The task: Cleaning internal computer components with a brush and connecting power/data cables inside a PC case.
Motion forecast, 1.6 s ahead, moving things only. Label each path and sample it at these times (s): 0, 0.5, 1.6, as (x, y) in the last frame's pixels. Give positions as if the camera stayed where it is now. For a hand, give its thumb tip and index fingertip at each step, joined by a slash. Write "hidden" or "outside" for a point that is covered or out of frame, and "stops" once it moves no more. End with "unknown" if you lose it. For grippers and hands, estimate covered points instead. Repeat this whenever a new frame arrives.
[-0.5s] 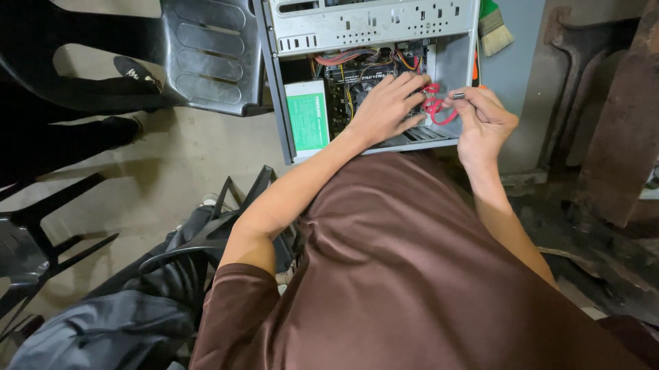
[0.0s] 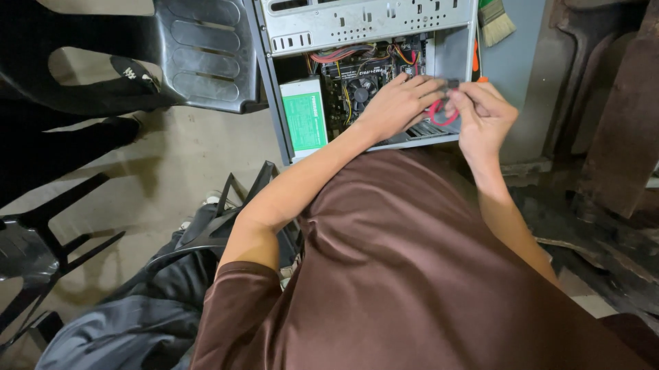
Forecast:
red SATA data cable: (442, 110) (432, 95) (437, 81)
left hand: (427, 117)/(444, 94) (426, 115)/(431, 98) (415, 104)/(429, 101)
right hand: (454, 90)/(451, 94) (448, 70)/(452, 75) (444, 54)/(459, 68)

